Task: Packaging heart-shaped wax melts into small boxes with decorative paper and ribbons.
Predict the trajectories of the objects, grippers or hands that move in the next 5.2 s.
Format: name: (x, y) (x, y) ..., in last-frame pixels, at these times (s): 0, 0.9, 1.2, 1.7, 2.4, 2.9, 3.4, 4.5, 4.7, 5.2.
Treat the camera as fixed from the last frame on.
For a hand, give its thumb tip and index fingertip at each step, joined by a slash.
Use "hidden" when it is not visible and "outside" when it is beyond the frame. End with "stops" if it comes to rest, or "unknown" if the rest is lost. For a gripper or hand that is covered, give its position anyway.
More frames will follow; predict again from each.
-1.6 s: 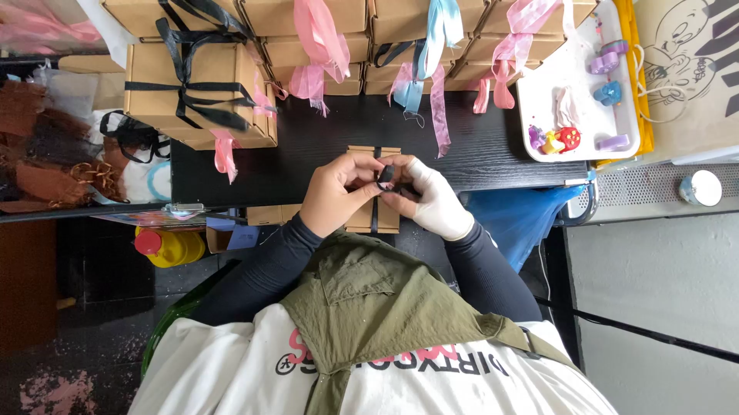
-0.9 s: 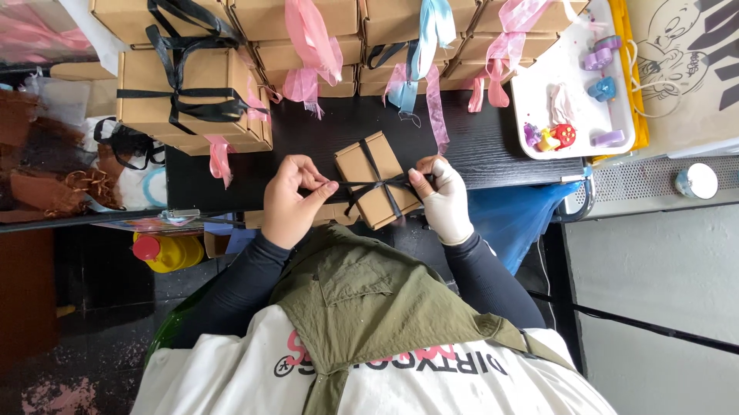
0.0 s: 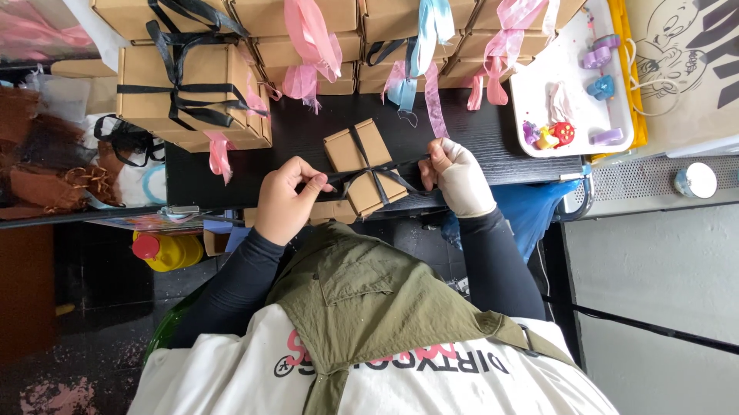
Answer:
cardboard box tied with black ribbon: (366, 169) (378, 162) (353, 190) (175, 87) (179, 64) stops
open cardboard box with hinged lid: hidden hidden hidden hidden hidden hidden (367, 213) (432, 211) (430, 209) (414, 186)
loose sheer pink ribbon: hidden hidden (312, 266) (312, 266) (312, 266) (312, 266) (312, 266) (471, 202) (485, 200) (438, 202)
left hand: (325, 174)/(316, 182) (333, 200)/(319, 195) (341, 225)/(312, 160) (169, 140)/(75, 49) (176, 107)/(39, 49) (214, 179)/(169, 146) (237, 186)/(197, 153) (387, 227)/(402, 210) (398, 240)/(412, 214) (384, 184)/(372, 188)
right hand: (433, 146)/(428, 153) (388, 205)/(382, 157) (381, 227)/(357, 180) (386, 224)/(394, 166) (383, 228)/(388, 230) (373, 204)/(380, 197) (379, 208)/(379, 214) (464, 203)/(462, 216) (465, 203)/(472, 222) (514, 219)/(501, 253)

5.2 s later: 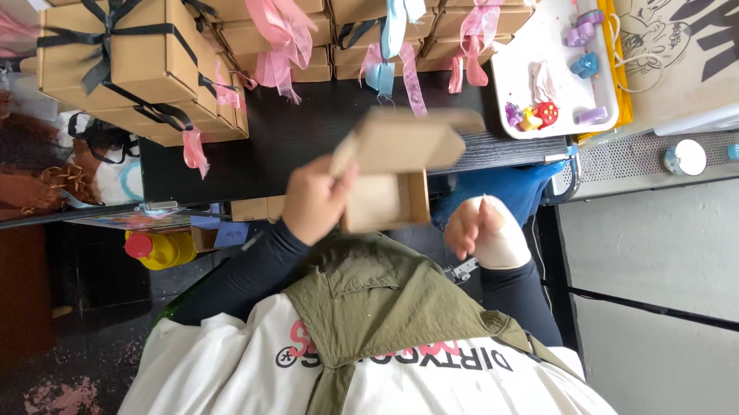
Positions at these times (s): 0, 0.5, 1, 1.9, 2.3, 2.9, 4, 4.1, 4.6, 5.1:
open cardboard box with hinged lid: (390, 173) (361, 97) (365, 101) stops
blue plastic bag: (508, 194) (508, 194) (487, 203) (482, 200) (488, 199) (492, 191) (501, 188) (497, 189) (481, 196) (481, 199)
clump of blue and white shredded paper: hidden hidden hidden hidden (419, 211) (435, 209) (460, 202) (458, 208) (497, 204) (560, 218)
loose sheer pink ribbon: (408, 188) (376, 193) stops
left hand: (355, 171)/(345, 176) (324, 95)/(302, 83) (420, 240)/(424, 238) (408, 224)/(423, 200) (415, 223)/(424, 193) (417, 217)/(421, 208) (421, 227)/(426, 216) (424, 223)/(425, 213) (428, 220)/(423, 216) (415, 218)/(416, 214)
right hand: (490, 201)/(479, 237) (511, 187)/(545, 190) (462, 185)/(453, 189) (402, 212)/(404, 202) (410, 218)/(413, 203) (428, 215)/(438, 193) (451, 197)/(464, 193) (442, 205)/(452, 195) (472, 204)/(482, 207) (576, 185)/(566, 195)

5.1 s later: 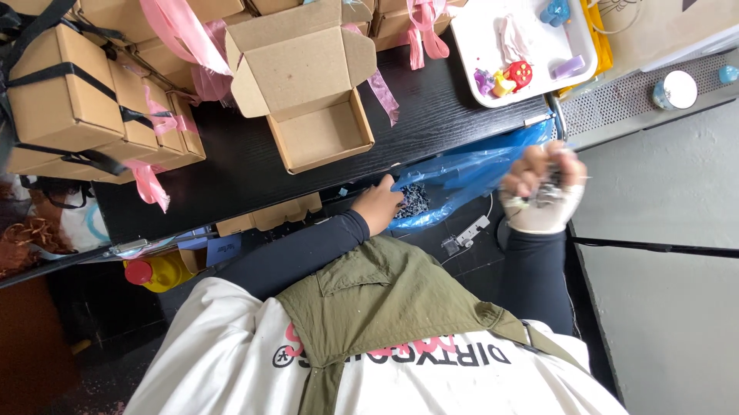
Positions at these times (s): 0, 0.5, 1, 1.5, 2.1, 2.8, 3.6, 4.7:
blue plastic bag: (462, 179) (476, 166) (468, 185) stops
clump of blue and white shredded paper: (547, 188) (450, 205) (348, 193) hidden hidden (311, 128) (319, 136) (320, 142)
left hand: (401, 206)/(402, 201) (396, 208)/(394, 206) (335, 152)/(380, 155) (347, 173)/(334, 160) (294, 158)/(343, 125) (337, 155)/(310, 101) (323, 181)/(300, 155) (328, 187)/(306, 154)
right hand: (560, 150)/(551, 162) (463, 171)/(457, 198) (337, 207)/(348, 185) (311, 239)/(293, 199) (306, 267)/(276, 213) (370, 156)/(373, 136) (346, 189)/(343, 147) (348, 185)/(358, 147)

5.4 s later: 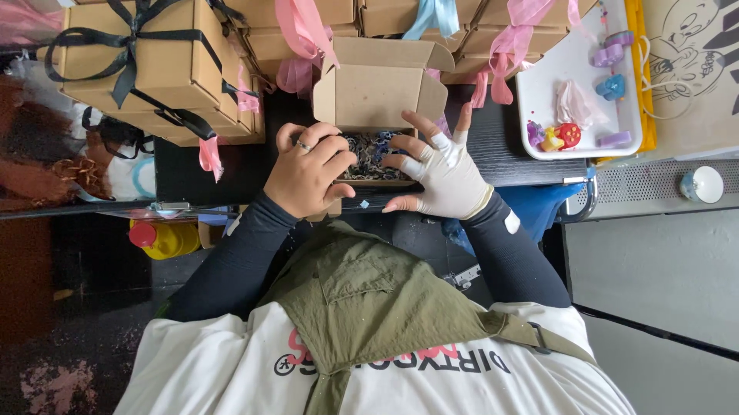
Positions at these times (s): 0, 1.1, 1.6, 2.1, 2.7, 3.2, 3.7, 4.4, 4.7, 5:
crumpled white wiping tissue: (577, 105) (575, 88) (605, 108) (645, 135) (451, 231) (472, 188) (436, 218) (427, 253) (423, 210) (428, 240)
lavender heart wax melt: (614, 139) (614, 139) (614, 139) (629, 122) (437, 202) (407, 227) (400, 227) (391, 214) (412, 220) (416, 220)
left hand: (363, 195)/(351, 163) (357, 191)/(343, 158) (354, 187)/(344, 159) (352, 190)/(340, 165) (435, 219)/(441, 178) (398, 233)/(412, 181) (399, 243)/(385, 158) (394, 226)/(392, 181) (412, 235)/(418, 198) (411, 254)/(421, 204)
right hand: (383, 214)/(387, 166) (559, 93)/(579, 87) (625, 130)/(637, 122) (620, 122)/(625, 118) (466, 188)/(424, 187) (460, 182)/(469, 162) (424, 229)/(406, 207) (403, 241)/(406, 227) (443, 220)/(401, 179) (429, 225)/(404, 218)

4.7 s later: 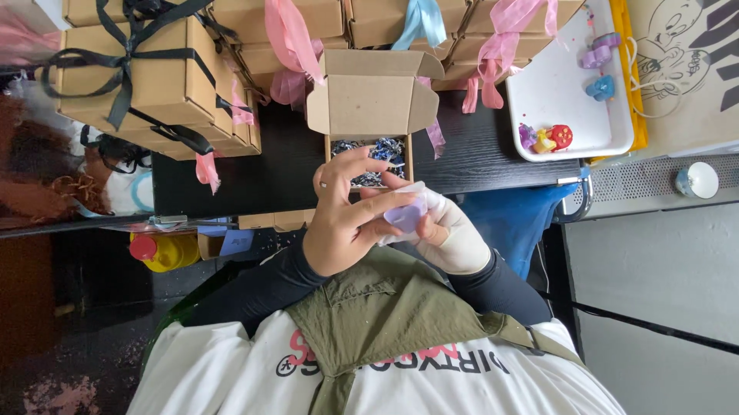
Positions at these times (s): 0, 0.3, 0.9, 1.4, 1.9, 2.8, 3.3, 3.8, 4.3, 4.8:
crumpled white wiping tissue: (409, 201) (411, 234) hidden hidden (548, 150) (385, 201) (404, 212) (409, 204) (419, 230) (491, 187)
lavender heart wax melt: (403, 216) (407, 216) (307, 171) (299, 164) stops
blue heart wax melt: (600, 89) (600, 89) (600, 89) (603, 89) (543, 129) (392, 219) (379, 220) (396, 237) (405, 236) (301, 190)
left hand: (405, 231)/(409, 194) (404, 249)/(412, 200) (314, 182)/(301, 162) (303, 170)/(287, 156) (347, 190)/(344, 167) (381, 228)/(369, 174) (388, 237)/(387, 185) (402, 254)/(409, 207) (408, 254)/(417, 209) (306, 199)/(292, 166)
right hand: (434, 215)/(392, 177) (422, 221)/(398, 216) (605, 79)/(611, 82) (593, 101)/(603, 83) (517, 142)/(532, 136) (399, 229)/(383, 190) (390, 231)/(410, 230) (430, 208)/(409, 186) (422, 226)/(406, 229) (592, 54)/(613, 56)

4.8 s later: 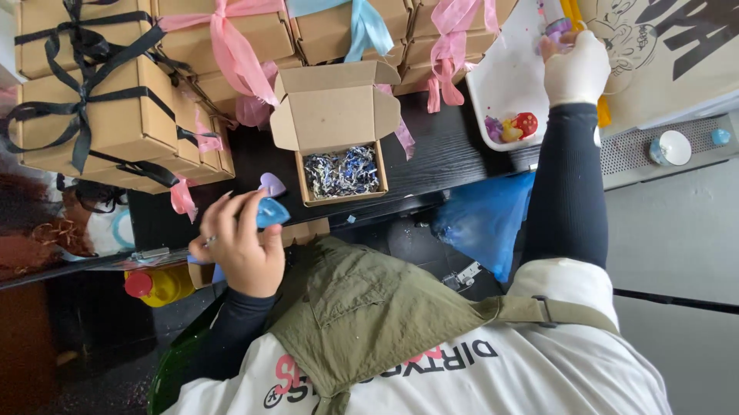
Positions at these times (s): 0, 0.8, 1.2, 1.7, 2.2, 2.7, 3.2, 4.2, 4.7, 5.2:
crumpled white wiping tissue: (464, 183) (552, 114) (440, 228) (402, 205) (376, 243) (365, 255) (357, 232) (532, 79) (526, 84) (526, 84)
blue heart wax melt: (270, 213) (250, 197) (251, 206) stops
speckled purple heart wax melt: (551, 44) (543, 80) (414, 216) (369, 242) (356, 248) (329, 220) (370, 244) (245, 220) (255, 202) (255, 202)
left hand: (279, 220)/(263, 190) (260, 202)/(231, 184) (330, 231)/(318, 201) (367, 259)/(370, 212) (358, 265)/(347, 210) (347, 238)/(321, 197) (373, 265)/(370, 226) (254, 227)/(229, 214) (234, 218)/(208, 208) (111, 218)/(80, 211)
right hand: (544, 45)/(564, 45) (550, 72)/(549, 72) (429, 193)/(398, 174) (404, 228)/(394, 171) (371, 250)/(366, 238) (381, 248)/(367, 223) (386, 247)/(353, 219) (526, 94)/(548, 80) (425, 132)/(433, 133) (424, 122)/(430, 129)

